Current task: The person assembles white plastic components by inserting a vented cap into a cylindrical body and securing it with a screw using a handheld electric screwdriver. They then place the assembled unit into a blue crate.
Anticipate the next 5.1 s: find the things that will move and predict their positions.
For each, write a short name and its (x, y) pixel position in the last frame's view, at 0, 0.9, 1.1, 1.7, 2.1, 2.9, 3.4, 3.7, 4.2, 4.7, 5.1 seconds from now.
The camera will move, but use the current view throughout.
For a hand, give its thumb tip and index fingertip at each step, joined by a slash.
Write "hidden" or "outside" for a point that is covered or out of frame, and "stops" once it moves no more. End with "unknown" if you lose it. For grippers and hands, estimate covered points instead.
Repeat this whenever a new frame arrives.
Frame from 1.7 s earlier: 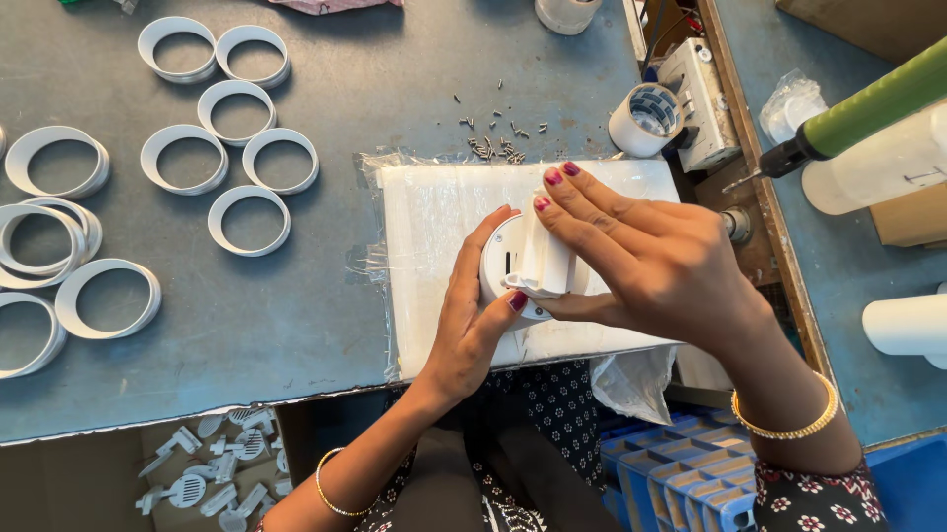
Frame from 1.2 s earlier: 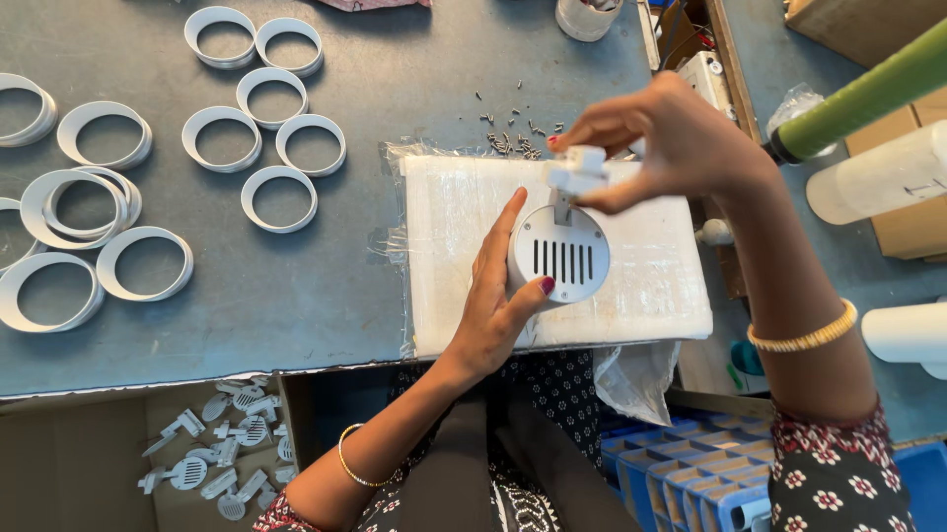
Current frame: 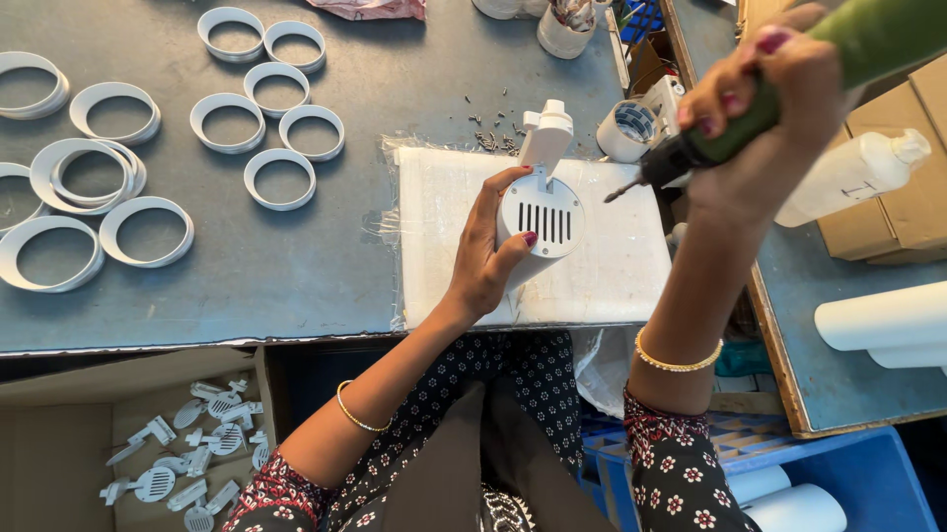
white vented cap with bracket: (542, 199) (538, 211) (539, 213) (537, 215) (535, 214) (535, 217) (539, 221) (537, 214) stops
green electric screwdriver: (799, 81) (736, 100) (743, 92) (742, 51) (661, 35) (623, 45) (634, 45) (687, 53) (741, 121) (737, 155) (734, 169)
left hand: (528, 245)/(523, 171) (524, 251)/(519, 177) (524, 255)/(520, 180) (522, 257)/(519, 184) (521, 254)/(517, 181) (519, 254)/(516, 181) (522, 257)/(518, 185) (522, 257)/(519, 182) (526, 254)/(523, 181) (528, 255)/(518, 180) (590, 121)/(623, 110)
right hand: (783, 55)/(766, 76) (696, 92)/(692, 113) (697, 86)/(693, 106) (688, 46)/(686, 57) (610, 34)/(612, 45) (580, 45)/(585, 69) (591, 37)/(594, 57) (634, 43)/(636, 51) (665, 130)/(662, 151) (660, 159)/(657, 179) (652, 169)/(653, 181)

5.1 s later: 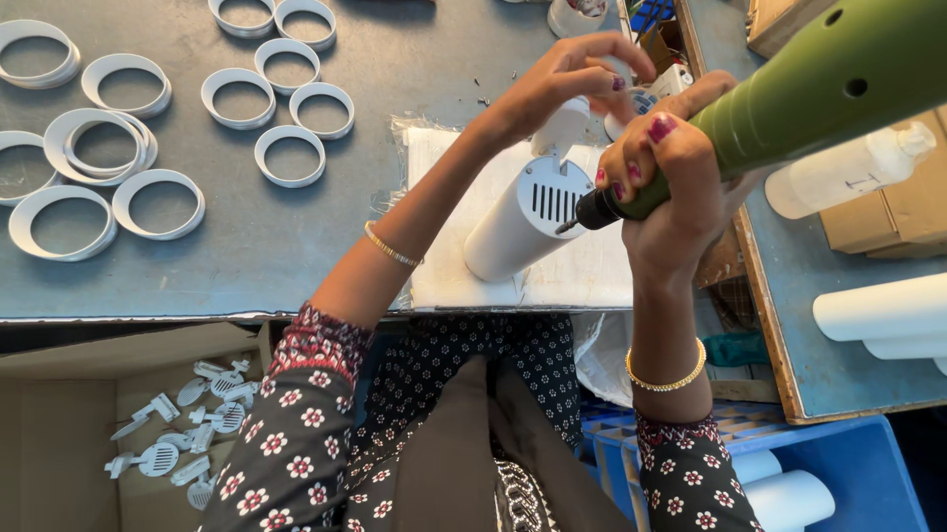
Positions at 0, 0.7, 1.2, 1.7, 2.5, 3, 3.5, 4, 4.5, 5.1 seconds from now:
green electric screwdriver: (755, 118) (816, 83) (856, 120) (932, 74) (881, 23) (860, 31) (816, 2) outside (810, 2) (933, 81)
left hand: (607, 88)/(639, 79) (602, 84)/(599, 100) (598, 84)/(594, 100) (598, 78)/(595, 97) (599, 75)/(595, 94) (601, 73)/(595, 92) (592, 48)/(596, 80) (589, 60)/(597, 79) (596, 68)/(591, 86) (578, 91)/(581, 110)
right hand: (672, 124)/(671, 138) (677, 87)/(677, 102) (674, 88)/(669, 107) (753, 15)/(746, 23) (736, 12)/(735, 32) (724, 4)/(719, 15) outside outside outside (750, 117)/(801, 104)

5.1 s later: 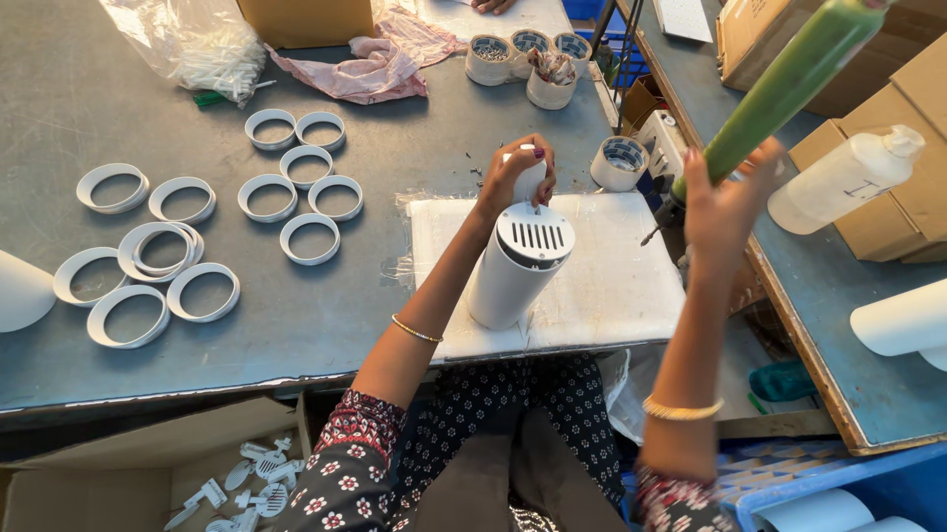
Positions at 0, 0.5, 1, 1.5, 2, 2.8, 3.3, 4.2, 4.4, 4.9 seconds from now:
white cylindrical body: (511, 285) (507, 270) (508, 264) (507, 262) (509, 259) (513, 257) (541, 239) (502, 284) (504, 285) (553, 252)
white vented cap with bracket: (533, 219) (522, 212) (503, 151) (483, 163) (505, 159) (516, 138) (238, 466) outside outside hidden
green electric screwdriver: (769, 103) (729, 108) stops
left hand: (538, 152)/(546, 167) (515, 136)/(522, 152) (476, 72)/(492, 98) (463, 106)/(462, 138) (495, 148)/(494, 160) (485, 118)/(497, 136) (228, 417)/(229, 414) (301, 511)/(295, 524) (313, 496)/(314, 509) outside
right hand: (698, 150)/(742, 132) (475, 294)/(527, 249) (474, 298)/(528, 255) (472, 298)/(525, 255) (475, 297)/(525, 253) (478, 295)/(528, 251) (505, 282)/(566, 245) (515, 283)/(520, 275) (519, 284)/(524, 278) (518, 301)/(568, 269)

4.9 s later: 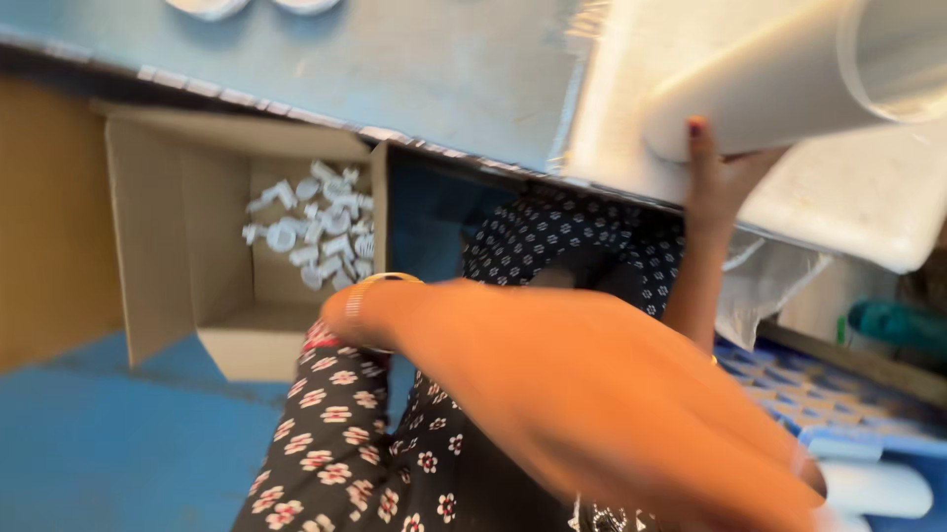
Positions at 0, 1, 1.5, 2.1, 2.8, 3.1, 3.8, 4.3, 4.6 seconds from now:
white cylindrical body: (799, 77) (716, 60) (747, 37) (666, 86) (789, 124) (760, 190) (813, 153) (823, 149) (820, 141)
left hand: outside (730, 176)/(724, 177) (605, 158)/(651, 51) (589, 56)/(636, 21) (737, 205)/(827, 23) (723, 237)/(875, 159) (759, 206)/(898, 84) (760, 200)/(904, 74) (740, 195)/(878, 68)
right hand: (696, 131)/(793, 111) (635, 123)/(735, 68) (671, 118)/(761, 54) (814, 97)/(761, 61) (858, 148)/(863, 139) (850, 203)/(860, 192) (867, 161)/(895, 165) (896, 142)/(940, 125) (902, 130)/(938, 116)

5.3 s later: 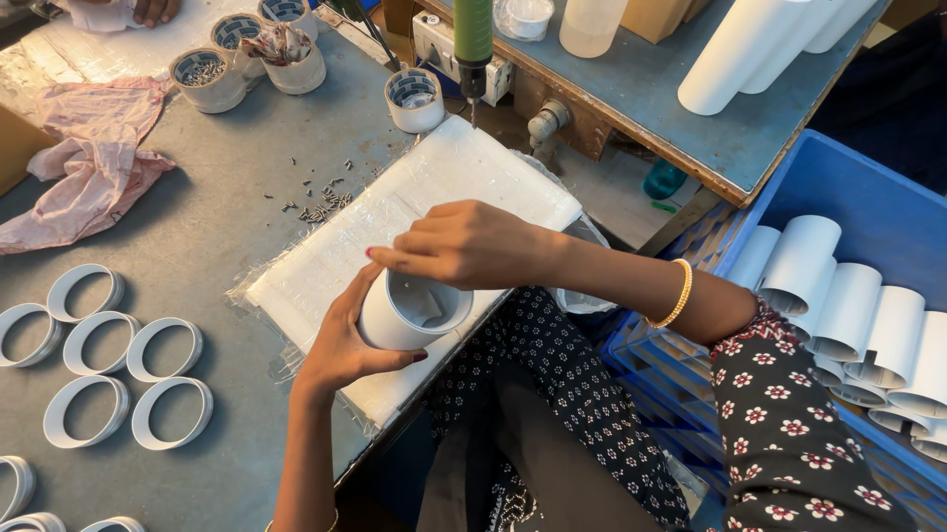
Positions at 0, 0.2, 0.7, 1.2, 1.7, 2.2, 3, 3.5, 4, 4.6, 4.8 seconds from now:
white cylindrical body: (410, 304) (419, 290) (440, 261) (417, 249) (388, 249) (319, 286) (340, 253) stops
left hand: (417, 358)/(397, 258) (439, 338)/(395, 246) (455, 290)/(415, 227) (436, 292)/(391, 214) (407, 299)/(371, 212) (275, 274)/(281, 278) (300, 256)/(304, 235) (298, 243)/(301, 250) (311, 269)/(305, 241) (300, 242)/(298, 253) (309, 269)/(304, 253)
right hand: (413, 268)/(371, 250) (423, 252)/(402, 231) (451, 222)/(457, 199) (428, 216)/(428, 204) (395, 222)/(385, 197) (352, 268)/(350, 226) (384, 245)/(382, 216) (373, 228)/(369, 215) (362, 219)/(384, 214) (371, 237)/(376, 230) (360, 222)/(368, 227)

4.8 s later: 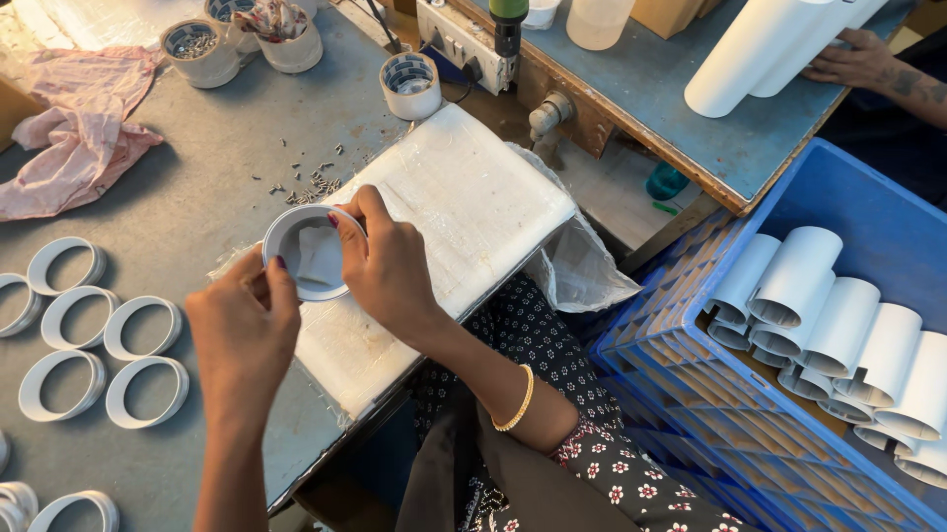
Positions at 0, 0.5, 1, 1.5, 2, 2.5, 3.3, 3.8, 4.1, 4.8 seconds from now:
white cylindrical body: (312, 253) (290, 267) (286, 266) (278, 265) (283, 263) (305, 258) (365, 218) (335, 203) (323, 205) (314, 218)
left hand: (279, 262)/(278, 244) (251, 243)/(253, 252) (247, 267)/(254, 260) (237, 245)/(236, 249) (239, 262)/(247, 245) (264, 265)/(261, 231) (389, 272)/(339, 188) (326, 221)/(287, 200) (277, 200)/(292, 214) (286, 238)/(293, 233)
right hand: (335, 216)/(344, 221) (303, 232)/(295, 217) (313, 231)/(322, 234) (297, 244)/(297, 219) (323, 241)/(316, 228) (321, 214)/(316, 198) (386, 193)/(375, 167) (358, 186)/(352, 201) (344, 178)/(335, 177) (322, 171)/(332, 183)

